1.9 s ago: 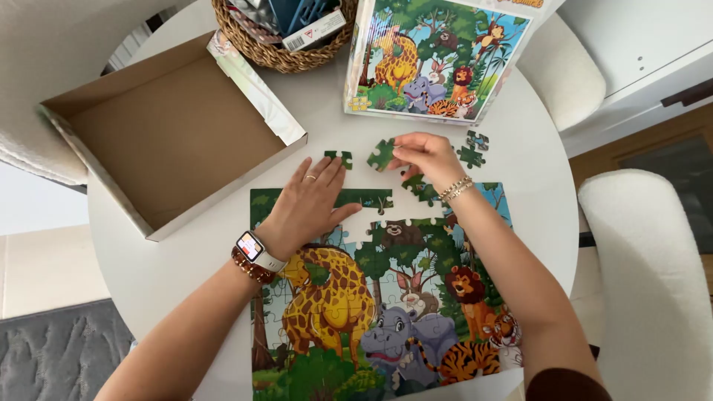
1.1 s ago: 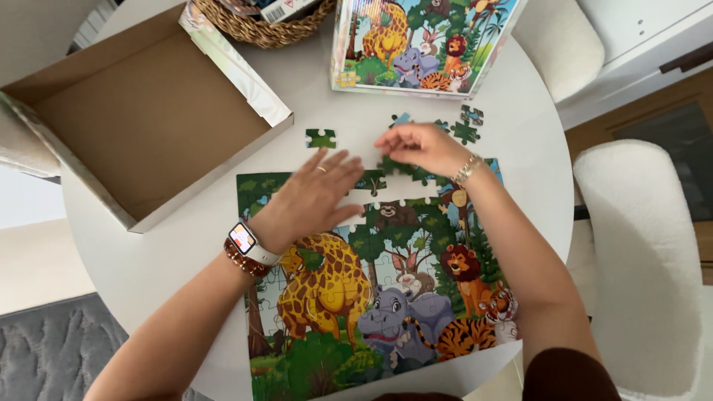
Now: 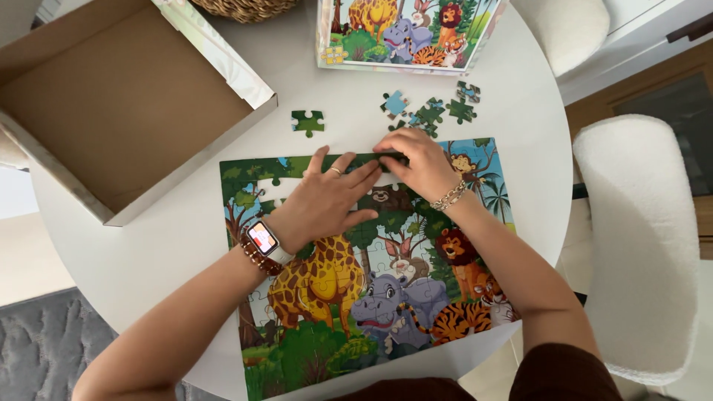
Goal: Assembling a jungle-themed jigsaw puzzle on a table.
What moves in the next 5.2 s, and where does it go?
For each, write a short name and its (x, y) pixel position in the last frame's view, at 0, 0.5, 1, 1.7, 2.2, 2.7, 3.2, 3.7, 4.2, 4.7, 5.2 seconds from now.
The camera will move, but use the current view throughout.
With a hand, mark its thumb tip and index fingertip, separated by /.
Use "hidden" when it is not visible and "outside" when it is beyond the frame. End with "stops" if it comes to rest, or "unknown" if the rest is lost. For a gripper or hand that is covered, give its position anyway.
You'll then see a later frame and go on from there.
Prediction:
green edge puzzle piece: (391, 159) (418, 155) (416, 148) (414, 151) (420, 159) (403, 156) stops
left hand: (376, 215)/(375, 170) (379, 217)/(375, 168) (378, 218)/(374, 166) (380, 218)/(373, 166) (407, 223)/(407, 171) (412, 218)/(412, 162) (413, 216)/(409, 162) (412, 215)/(400, 156) (405, 217)/(384, 161) (259, 177)/(260, 132) (271, 331)/(222, 289)
right hand: (384, 159)/(381, 150) (417, 165)/(413, 147) (427, 139)/(423, 131) (414, 151)/(417, 145) (446, 174)/(442, 164) (435, 191)/(437, 153) (429, 193)/(434, 153) (420, 187)/(429, 147) (407, 196)/(407, 155) (390, 200)/(387, 154) (532, 275)/(568, 220)

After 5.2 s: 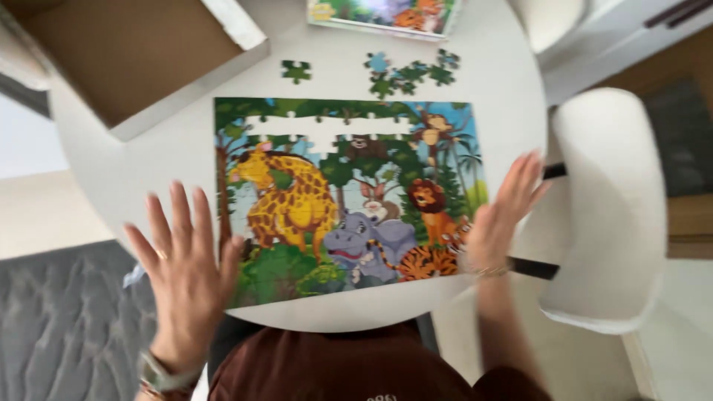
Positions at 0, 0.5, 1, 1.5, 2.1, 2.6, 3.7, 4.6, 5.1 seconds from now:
dark green leafy puzzle piece: (382, 85) (382, 85) (382, 85) (382, 85) (382, 85) (372, 82) (366, 125) stops
left hand: (240, 236)/(196, 191) (314, 251)/(274, 203) (294, 254)/(246, 208) (350, 181)/(331, 122) (359, 144)/(350, 93) (294, 95)/(287, 84) (315, 146)/(321, 136) (330, 170)/(335, 156) (330, 170)/(336, 150)
right hand: (488, 205)/(525, 157) (404, 230)/(427, 197) (419, 239)/(445, 203) (389, 162)/(400, 115) (381, 93)/(391, 72) (369, 97)/(386, 76) (375, 123)/(376, 118) (370, 127)/(375, 116) (369, 128)/(374, 113)

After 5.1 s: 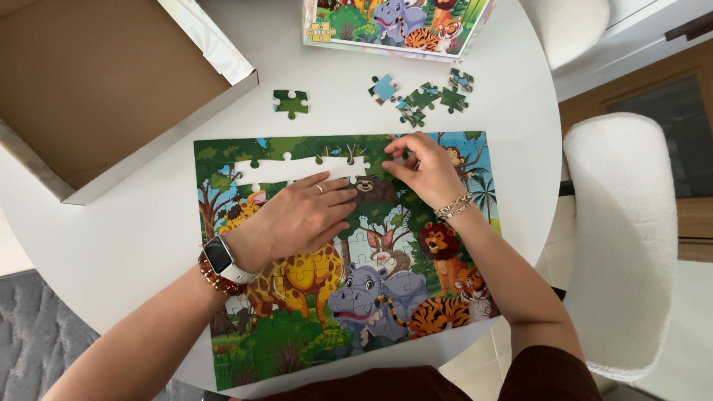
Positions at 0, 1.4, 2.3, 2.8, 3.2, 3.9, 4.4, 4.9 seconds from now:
dark green leafy puzzle piece: (379, 164) (392, 151) (381, 159) (377, 158) (380, 156) stops
green and blue branch puzzle piece: (412, 111) (412, 111) (412, 111) (412, 111) (412, 111) (412, 111) (414, 106) (402, 145)
left hand: (346, 225)/(352, 202) (363, 221)/(355, 158) (367, 233)/(370, 182) (365, 238)/(367, 180) (365, 237)/(367, 178) (368, 216)/(360, 146) (341, 177)/(343, 146) (282, 139)/(276, 141)
right hand: (385, 167)/(390, 151) (399, 146)/(396, 142) (382, 165)/(380, 151) (380, 172)/(378, 154) (383, 182)/(382, 155) (422, 117)/(442, 106) (424, 114)/(430, 108) (421, 147)/(420, 135)

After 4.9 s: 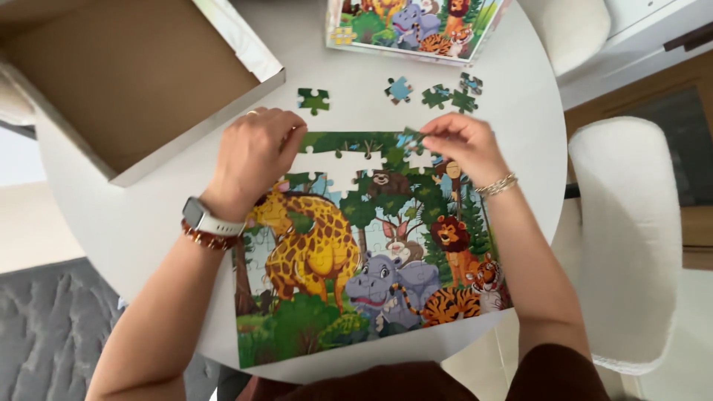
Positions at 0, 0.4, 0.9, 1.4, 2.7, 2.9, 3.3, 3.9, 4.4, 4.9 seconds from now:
green and blue branch puzzle piece: (410, 139) (383, 157) (373, 159) (388, 137) (368, 166) (368, 162) (369, 155) stops
light blue puzzle piece: (399, 89) (399, 89) (399, 89) (399, 89) (399, 89) (399, 89) (399, 89) (394, 81) (376, 152) (360, 167)
left hand: (301, 128)/(296, 130) (307, 138)/(300, 139) (308, 143)/(303, 145) (304, 143)/(302, 146) (360, 204)/(358, 162) (361, 203)/(360, 159) (329, 145)/(309, 154) (322, 136)/(302, 151) (319, 135)/(293, 153) (338, 160)/(329, 160)
right hand: (427, 142)/(426, 132) (401, 154)/(398, 147) (388, 158)/(388, 148) (409, 142)/(408, 133) (378, 175)/(378, 163) (377, 177)/(378, 154) (407, 100)/(418, 84) (389, 98)/(405, 74) (386, 155)/(380, 151) (373, 163)/(366, 151)

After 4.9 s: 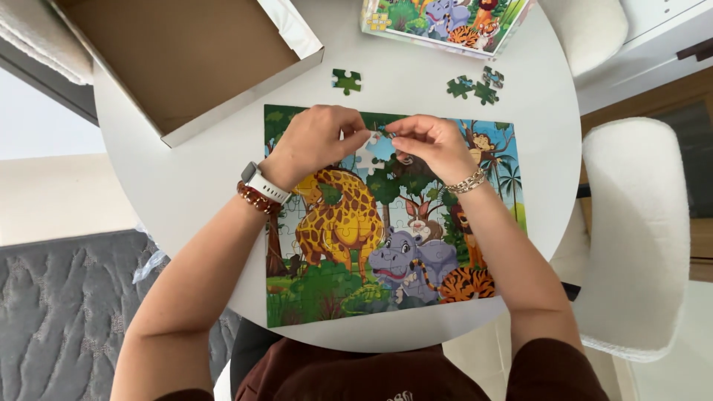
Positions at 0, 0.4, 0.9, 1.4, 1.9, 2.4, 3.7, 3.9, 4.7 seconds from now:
light blue puzzle piece: (382, 147) (378, 151) (368, 157) (367, 161) stops
green puzzle piece with blue patches: (460, 86) (460, 86) (460, 86) (460, 86) (460, 86) (454, 80) (358, 131) (354, 125) (342, 134)
left hand: (366, 133)/(356, 134) (352, 134)/(346, 134) (354, 153)/(346, 145) (355, 162)/(353, 146) (359, 158)/(349, 157) (352, 122)/(356, 117) (348, 121)/(342, 117) (343, 113)/(336, 111) (344, 115)/(338, 115)
right hand: (396, 142)/(389, 130) (388, 142)/(382, 134) (374, 152)/(367, 143) (379, 167)/(377, 159) (422, 119)/(430, 106) (444, 95)/(470, 81) (364, 130)/(356, 96) (365, 128)/(362, 94) (353, 130)/(352, 112)

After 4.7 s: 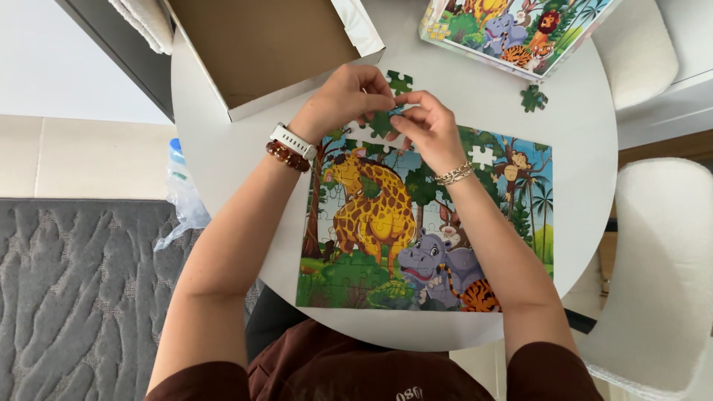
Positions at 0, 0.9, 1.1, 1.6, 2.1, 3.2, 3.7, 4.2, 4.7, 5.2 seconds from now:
green puzzle piece with blue patches: (384, 120) (400, 120) (399, 120) (405, 116) (397, 129) (431, 136) (513, 168) (478, 140) (484, 143) (475, 143)
left hand: (391, 102)/(384, 102) (391, 116)/(380, 112) (390, 114)/(381, 111) (390, 112)/(381, 109) (403, 108)/(381, 115) (403, 120)/(386, 122) (388, 89)/(377, 89) (385, 97)/(375, 96) (385, 94)/(375, 91) (387, 97)/(374, 97)
right hand: (395, 119)/(396, 102) (417, 120)/(417, 113) (412, 122)/(411, 108) (418, 105)/(420, 95) (406, 120)/(402, 110) (441, 131)/(445, 119) (526, 163)/(530, 157) (482, 135)/(479, 129) (502, 139)/(498, 126) (488, 144)/(489, 134)

